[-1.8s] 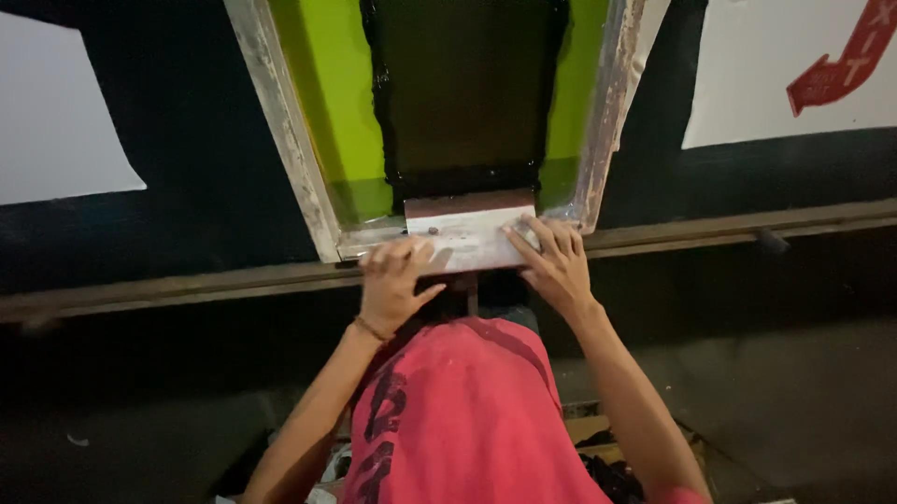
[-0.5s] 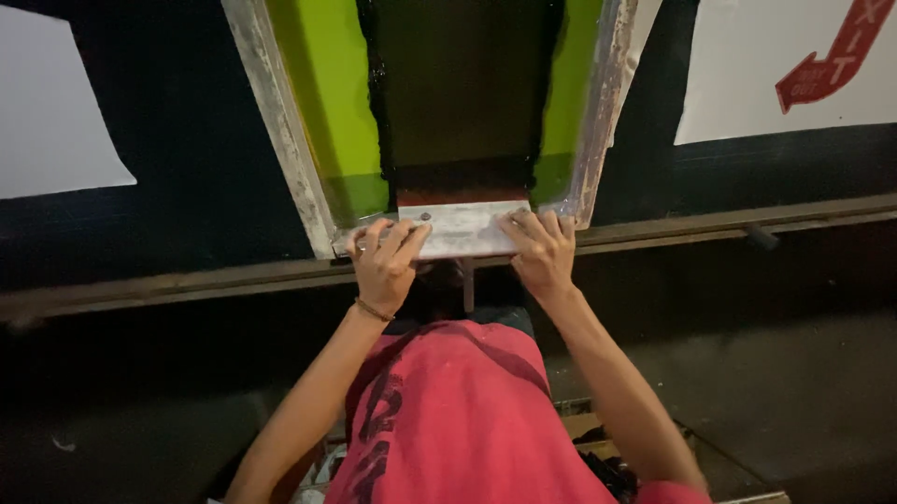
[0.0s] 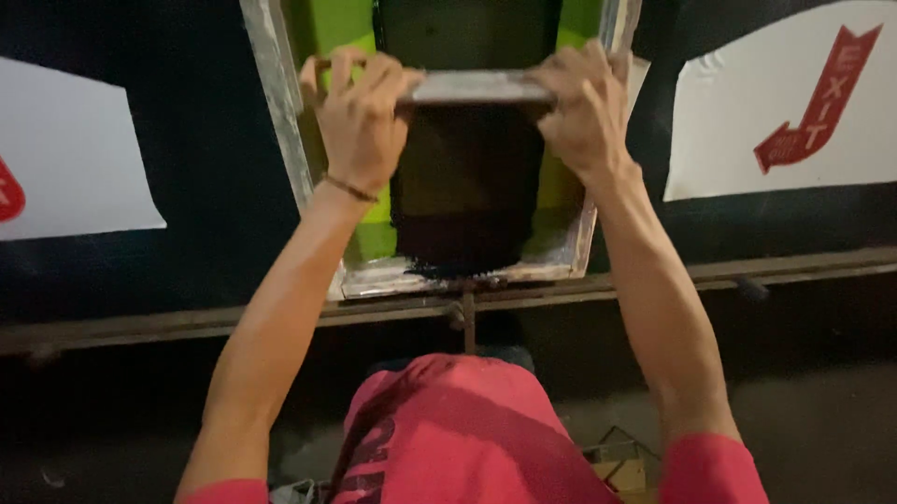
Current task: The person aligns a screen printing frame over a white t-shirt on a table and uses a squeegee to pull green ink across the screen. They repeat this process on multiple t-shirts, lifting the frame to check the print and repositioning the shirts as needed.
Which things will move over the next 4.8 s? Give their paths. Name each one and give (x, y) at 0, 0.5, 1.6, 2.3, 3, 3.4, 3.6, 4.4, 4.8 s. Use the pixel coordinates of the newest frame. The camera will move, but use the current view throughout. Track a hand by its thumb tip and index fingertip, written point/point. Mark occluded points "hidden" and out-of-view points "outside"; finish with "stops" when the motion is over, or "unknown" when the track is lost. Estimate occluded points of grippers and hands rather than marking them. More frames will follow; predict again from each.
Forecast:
metal-handled squeegee: (474, 88) (475, 18) (466, 194) (472, 189) (474, 32) (467, 95) (470, 123) (466, 224) (466, 247)
left hand: (393, 84)/(418, 75) outside/(412, 6) (421, 186)/(419, 196) (407, 182)/(413, 191) outside/(413, 9) (411, 70)/(415, 82) (416, 101)/(418, 114) (421, 221)/(422, 231) (423, 250)/(423, 257)
right hand: (554, 96)/(522, 70) outside (514, 183)/(511, 189) (530, 184)/(529, 188) (544, 2)/outside (541, 81)/(518, 74) (525, 105)/(516, 102) (519, 211)/(510, 220) (511, 240)/(508, 247)

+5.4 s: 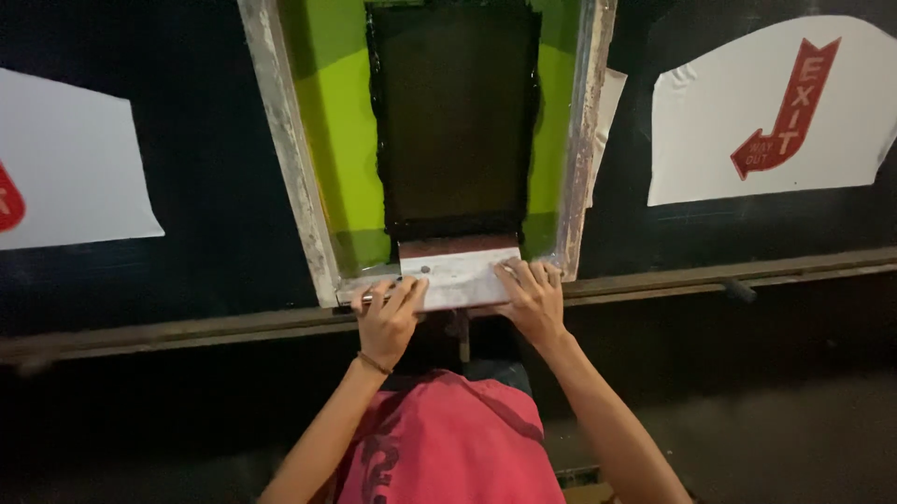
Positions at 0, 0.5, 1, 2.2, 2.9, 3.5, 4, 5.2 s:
metal-handled squeegee: (461, 274) (462, 272) (463, 275) (450, 282) (441, 287) stops
screen printing frame with green mesh: (451, 126) (452, 120) (451, 121) (433, 118) (419, 129) (417, 128) (422, 128) (433, 126)
left hand: (415, 289)/(422, 284) (333, 244)/(290, 225) (327, 242)/(298, 222) (308, 252)/(280, 232) (305, 256)/(276, 236) (302, 245)/(275, 226) (309, 242)/(275, 221) (650, 253)/(648, 240)
right hand: (486, 290)/(500, 269) (554, 222)/(592, 200) (560, 223)/(585, 200) (556, 220)/(574, 195) (537, 227)/(562, 200) (535, 226)/(561, 199) (540, 232)/(565, 202) (667, 241)/(663, 232)

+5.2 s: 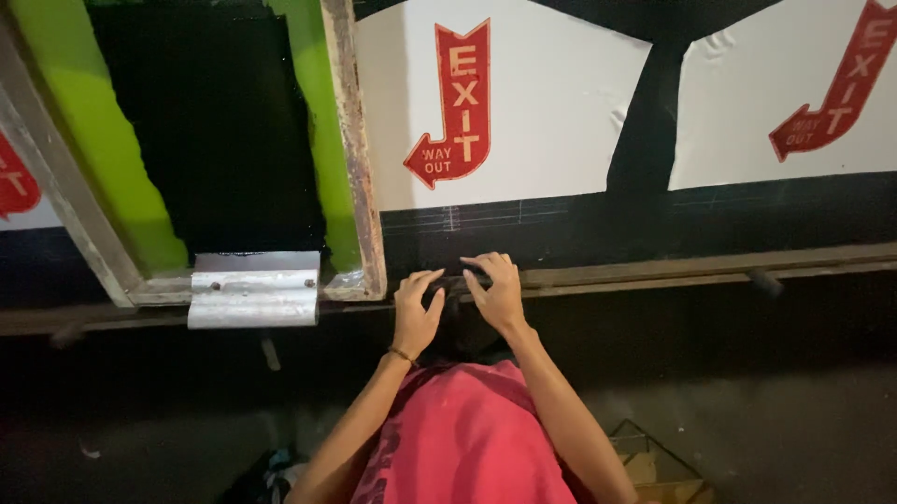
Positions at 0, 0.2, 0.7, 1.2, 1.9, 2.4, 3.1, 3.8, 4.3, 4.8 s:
metal-handled squeegee: (254, 291) (254, 291) (254, 291) (254, 291) (254, 291) (243, 294) (251, 306) (201, 286) (205, 290) (197, 293)
screen printing frame with green mesh: (207, 133) (207, 133) (207, 133) (207, 133) (207, 133) (183, 123) (207, 143) (150, 129) (154, 139) (144, 146)
left hand: (439, 286)/(444, 270) (441, 285)/(447, 270) (439, 283)/(446, 270) (432, 284)/(442, 272) (233, 287)/(239, 271) (35, 272)/outside (35, 264)/outside (0, 240)/outside (24, 247)/outside (29, 250)/outside
right hand: (465, 273)/(461, 263) (465, 272)/(462, 266) (465, 269)/(463, 268) (466, 263)/(460, 262) (339, 260)/(351, 226) (303, 247)/(321, 225) (323, 254)/(337, 228) (279, 241)/(287, 215) (274, 242)/(284, 216) (273, 241)/(280, 213)

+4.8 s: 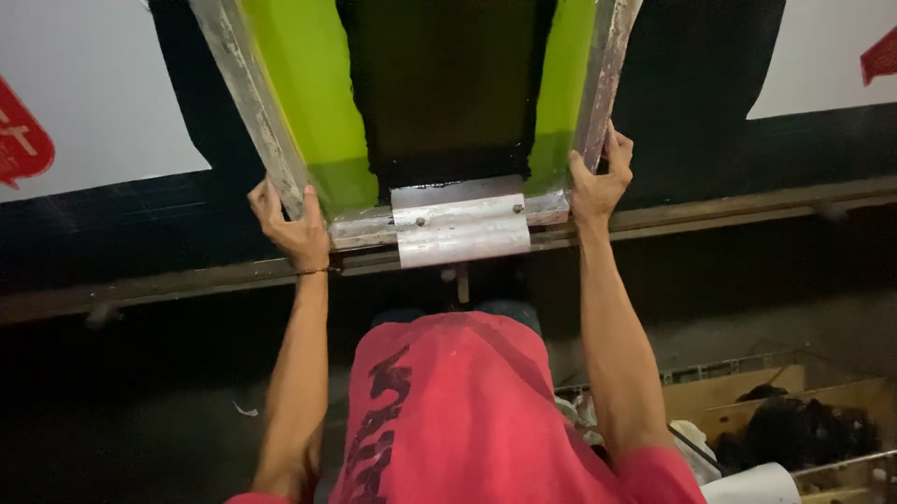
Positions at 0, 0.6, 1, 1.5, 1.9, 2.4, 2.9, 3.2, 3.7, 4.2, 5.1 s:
metal-handled squeegee: (460, 224) (461, 225) (459, 224) (459, 224) (459, 221) (454, 224) (444, 205) (445, 207) (451, 163) outside (438, 8)
left hand: (306, 188)/(272, 169) (305, 189)/(270, 168) (304, 189)/(270, 171) (304, 188)/(270, 170) (353, 219)/(278, 194) (406, 253)/(415, 240) (389, 225)/(401, 218) (392, 230)/(403, 222) (385, 182)/(387, 155) outside (360, 4)/(374, 9)
right hand: (571, 153)/(607, 117) (567, 158)/(604, 117) (569, 157)/(605, 118) (567, 157)/(603, 118) (523, 208)/(566, 162) (506, 227)/(486, 214) (504, 204)/(482, 193) (504, 217)/(480, 198) (499, 186)/(511, 149) outside outside

